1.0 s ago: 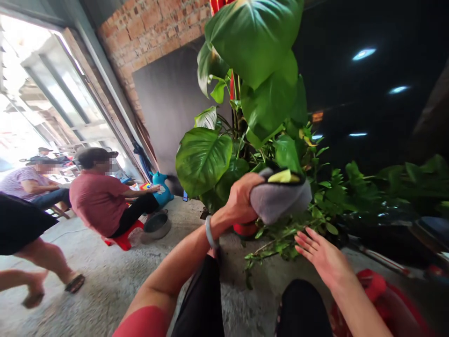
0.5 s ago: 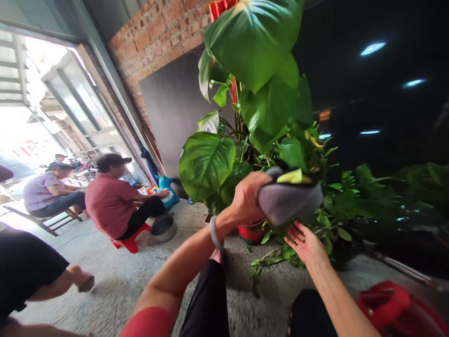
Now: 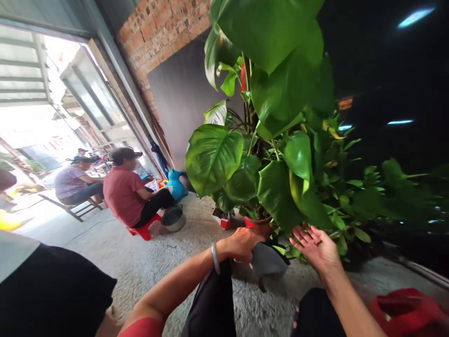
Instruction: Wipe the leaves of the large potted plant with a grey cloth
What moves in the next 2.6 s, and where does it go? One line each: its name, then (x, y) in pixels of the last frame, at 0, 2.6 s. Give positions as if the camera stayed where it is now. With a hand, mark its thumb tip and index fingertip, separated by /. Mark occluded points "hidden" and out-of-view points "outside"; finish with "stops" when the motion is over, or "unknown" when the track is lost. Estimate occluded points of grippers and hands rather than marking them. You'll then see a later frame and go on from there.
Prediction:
grey and yellow cloth: (269, 261) (271, 273)
left hand: (246, 255)/(258, 252) (248, 265)/(250, 251)
right hand: (307, 229)/(306, 227) (288, 278)/(286, 279)

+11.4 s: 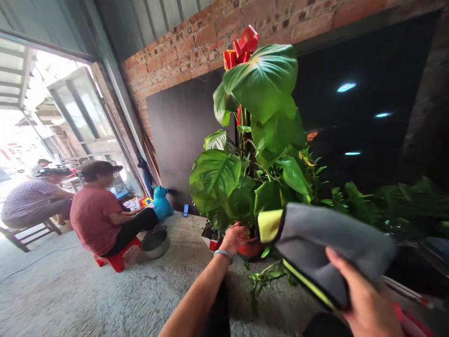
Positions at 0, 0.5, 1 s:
left hand: (244, 227)/(240, 223) (238, 220)/(234, 222) (243, 270)/(240, 271)

